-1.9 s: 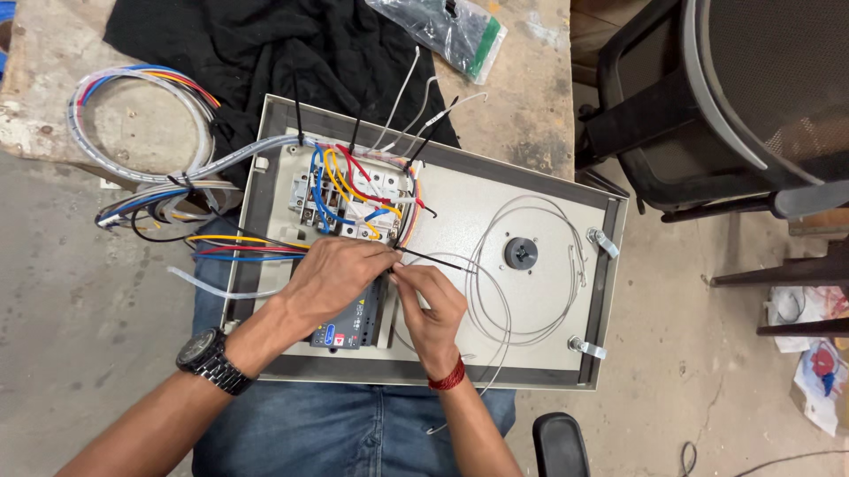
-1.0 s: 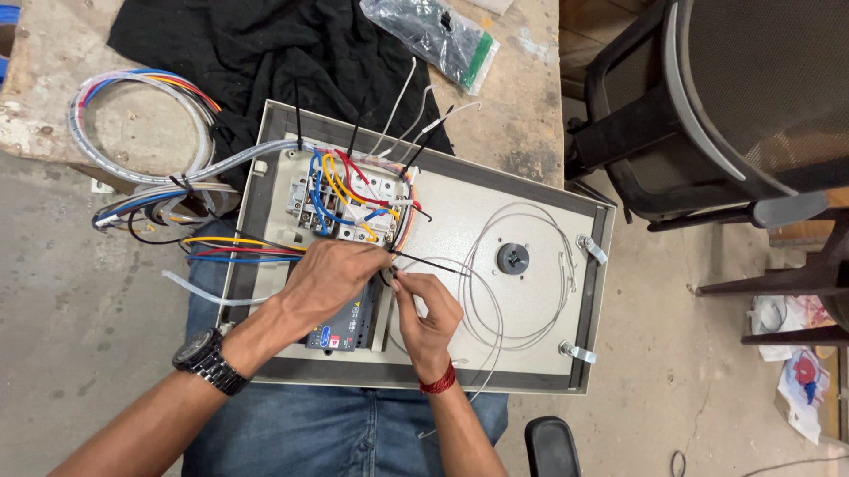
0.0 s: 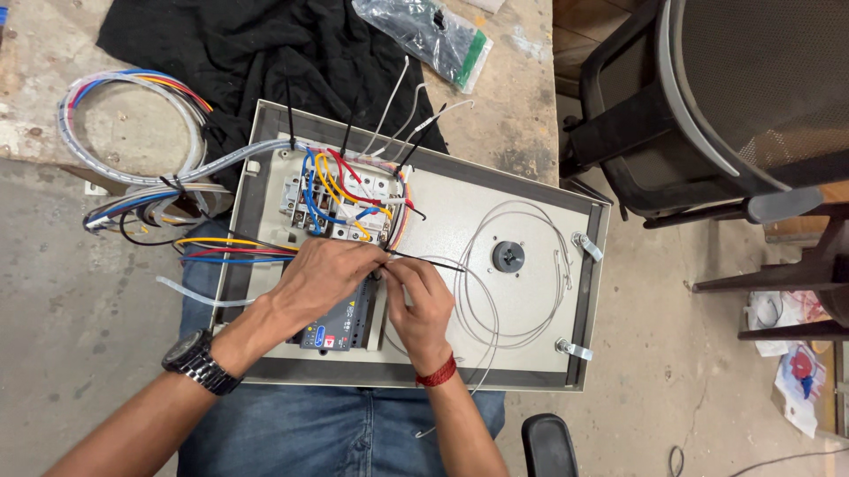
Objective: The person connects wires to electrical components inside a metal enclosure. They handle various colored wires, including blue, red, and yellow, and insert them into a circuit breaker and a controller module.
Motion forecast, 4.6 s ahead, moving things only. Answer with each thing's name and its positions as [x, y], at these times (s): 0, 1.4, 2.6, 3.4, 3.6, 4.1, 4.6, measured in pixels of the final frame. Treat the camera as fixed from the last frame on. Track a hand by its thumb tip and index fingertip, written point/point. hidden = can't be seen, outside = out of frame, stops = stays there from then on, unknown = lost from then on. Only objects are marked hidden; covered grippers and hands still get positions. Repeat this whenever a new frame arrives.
translucent spiral cable wrap: [220, 302] [224, 300] [241, 291] [238, 295] [238, 290] [243, 295] [235, 288]
left hand: [377, 263]/[383, 255] [368, 266]/[371, 264] [371, 263]/[371, 267] [366, 270]/[369, 272] [361, 266]/[367, 269] [381, 262]/[375, 268] [370, 264]/[378, 259]
right hand: [389, 271]/[391, 265] [381, 265]/[400, 267] [413, 239]/[403, 248] [395, 289]/[385, 279] [390, 262]/[380, 267] [409, 260]/[398, 264] [476, 298]/[466, 290]

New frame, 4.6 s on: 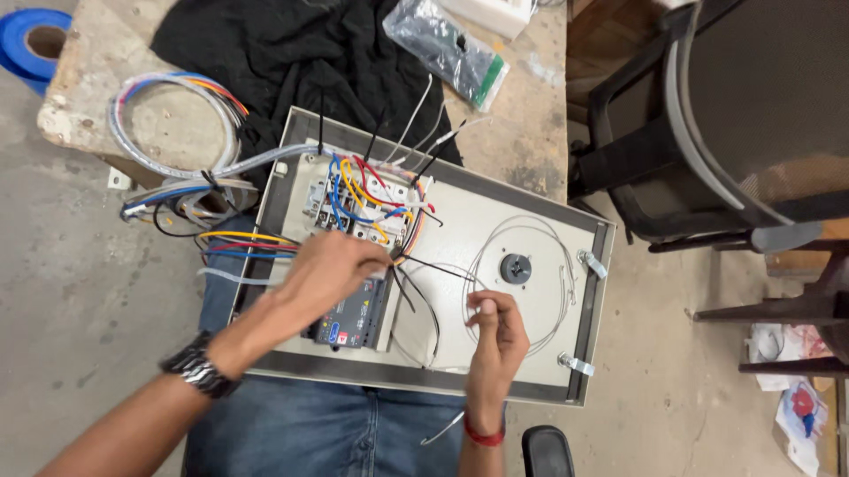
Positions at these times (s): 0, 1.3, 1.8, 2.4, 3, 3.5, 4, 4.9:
translucent spiral cable wrap: [252, 281] [247, 275] [225, 276] [238, 280] [232, 290] [362, 268] [196, 278] [278, 308]
bundle of yellow, red, blue and black wires: [263, 244] [258, 241] [242, 246] [250, 252] [242, 251] [282, 250] stops
thin grey wire with ferrules: [464, 272] [464, 272] [464, 272] [464, 272] [464, 272] [464, 272] [464, 272] [504, 295]
left hand: [382, 264]/[389, 260] [382, 250]/[373, 259] [378, 243]/[377, 241] [340, 266]/[339, 269] [342, 275]/[336, 275] [342, 285]/[348, 276] [336, 292]/[352, 277] [455, 343]/[452, 329]
right hand: [483, 301]/[473, 293] [398, 249]/[402, 252] [418, 268]/[421, 258] [394, 267]/[397, 258] [388, 394]/[376, 367] [400, 386]/[374, 369] [392, 398]/[379, 374] [506, 293]/[510, 291]

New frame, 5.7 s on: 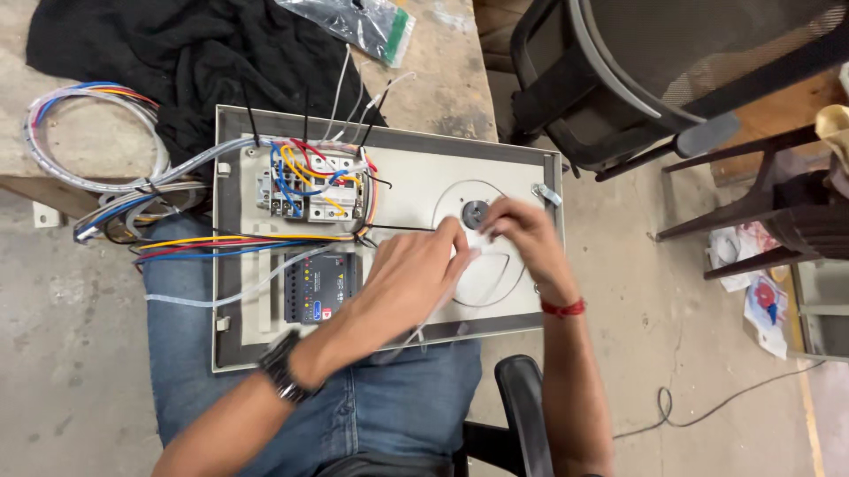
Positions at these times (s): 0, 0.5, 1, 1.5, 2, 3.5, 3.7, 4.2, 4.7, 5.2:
thin grey wire with ferrules: [475, 246] [189, 308] [402, 267] [570, 327] [511, 284] [435, 294] [438, 292] [441, 282] [319, 241] [319, 241]
thin grey wire with ferrules: [480, 305] [480, 305] [480, 305] [480, 305] [480, 305] [480, 305] [480, 305] [480, 305] [460, 307] [490, 237]
left hand: [467, 255]/[454, 249] [274, 313]/[274, 310] [351, 248]/[358, 247] [356, 323]/[353, 313] [449, 300]/[476, 307] [391, 304]/[403, 301] [391, 302]/[403, 299] [412, 321]/[411, 298] [430, 305]/[435, 259] [465, 251]/[474, 233]
right hand: [494, 218]/[491, 225] [498, 211]/[509, 225] [437, 338]/[430, 334] [805, 322]/[752, 286] [453, 291]/[446, 270] [454, 307]/[453, 290] [460, 303]/[456, 294] [460, 275]/[459, 275] [513, 202]/[516, 192] [524, 248]/[509, 238]

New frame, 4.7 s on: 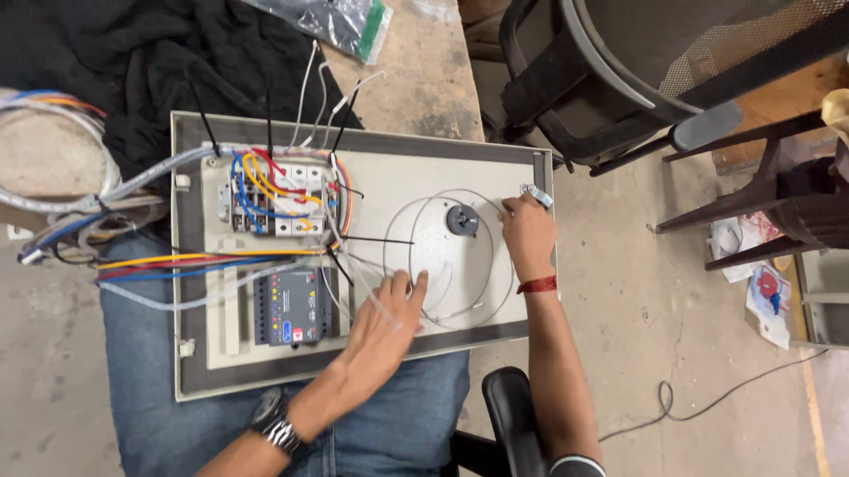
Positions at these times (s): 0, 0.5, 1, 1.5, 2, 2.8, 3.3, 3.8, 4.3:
thin grey wire with ferrules: [444, 325] [467, 268] [422, 267] [425, 275] [404, 282] [396, 265] [396, 268] [396, 279] [405, 303]
left hand: [414, 323]/[419, 275] [444, 274]/[453, 255] [371, 294]/[381, 283] [412, 303]/[413, 274] [370, 273]/[370, 257] [372, 290]/[375, 273] [375, 296]/[380, 281] [378, 301]/[383, 288] [389, 309]/[396, 303]
right hand: [502, 213]/[505, 203] [506, 271]/[489, 261] [504, 236]/[532, 207] [445, 269]/[443, 273] [451, 277]/[461, 240] [438, 312]/[440, 270] [437, 314]/[441, 277] [424, 314]/[435, 275] [425, 298]/[419, 298]

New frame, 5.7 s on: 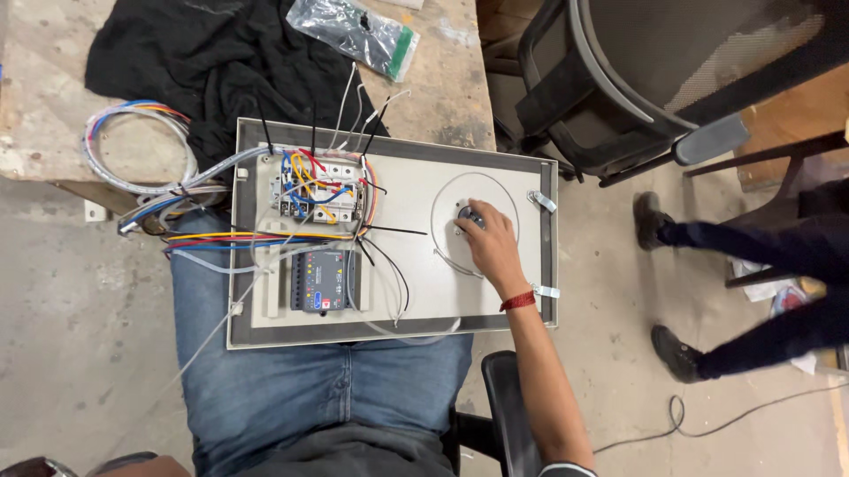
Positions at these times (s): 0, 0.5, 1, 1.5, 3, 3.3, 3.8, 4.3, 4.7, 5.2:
translucent spiral cable wrap: [259, 266] [259, 266] [259, 266] [259, 266] [259, 266] [259, 266] [259, 266] [259, 266] [259, 266] [240, 253]
thin grey wire with ferrules: [199, 347] [256, 350] [374, 178] [195, 309] [165, 263] [161, 261] [155, 262] [148, 258] [125, 254] [119, 259]
left hand: [205, 349]/[232, 357] [299, 450]/[317, 460] [192, 341]/[209, 358] [253, 333]/[269, 353] [334, 244]/[345, 227] [328, 244]/[343, 231] [330, 252]/[351, 243] [321, 240]/[329, 227] [320, 238]/[329, 223] [315, 240]/[333, 231]
right hand: [464, 234]/[458, 220] [368, 270]/[379, 246] [487, 220]/[474, 205] [594, 188]/[592, 162] [369, 219]/[373, 212] [356, 221]/[356, 215] [361, 231]/[358, 229] [362, 218]/[361, 210] [360, 216]/[357, 205] [361, 223]/[363, 214]

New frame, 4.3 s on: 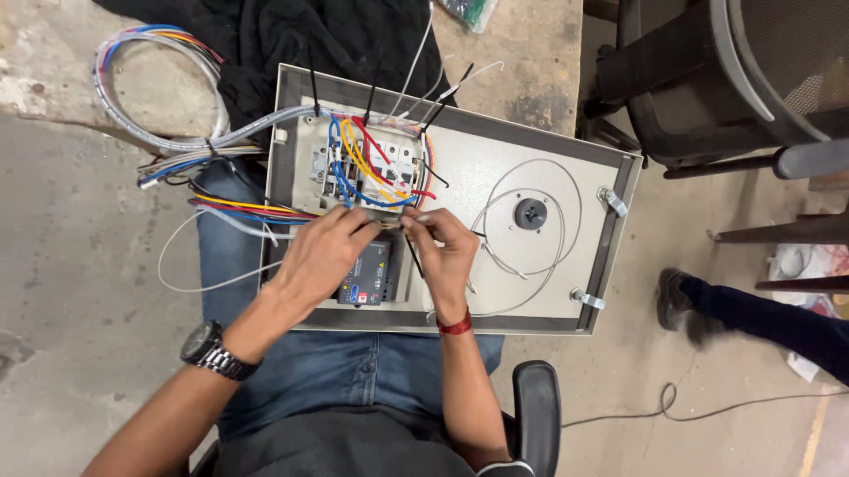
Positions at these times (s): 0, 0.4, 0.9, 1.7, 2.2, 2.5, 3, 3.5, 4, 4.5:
translucent spiral cable wrap: [265, 235] [265, 235] [264, 237] [264, 239] [253, 236] [268, 242] [382, 264] [395, 266] [392, 248] [374, 259]
bundle of yellow, red, blue and black wires: [279, 215] [273, 220] [273, 228] [264, 233] [258, 233] [257, 231] [260, 231] [265, 229] [263, 228] [247, 224]
thin grey wire with ferrules: [166, 276] [139, 272] [132, 271] [121, 252] stops
left hand: [360, 245]/[371, 231] [359, 241]/[370, 223] [352, 240]/[373, 229] [353, 243]/[364, 234] [352, 236]/[363, 234] [355, 237]/[363, 236] [352, 246]/[363, 239] [351, 249]/[356, 242] [351, 244]/[357, 237] [338, 245]/[356, 225]
right hand: [409, 222]/[409, 213] [408, 222]/[407, 211] [406, 225]/[410, 214] [357, 257]/[360, 243] [367, 252]/[380, 247] [402, 256]/[407, 241] [390, 271]/[392, 255] [389, 256]/[396, 248] [383, 227]/[393, 222] [383, 236]/[387, 228]

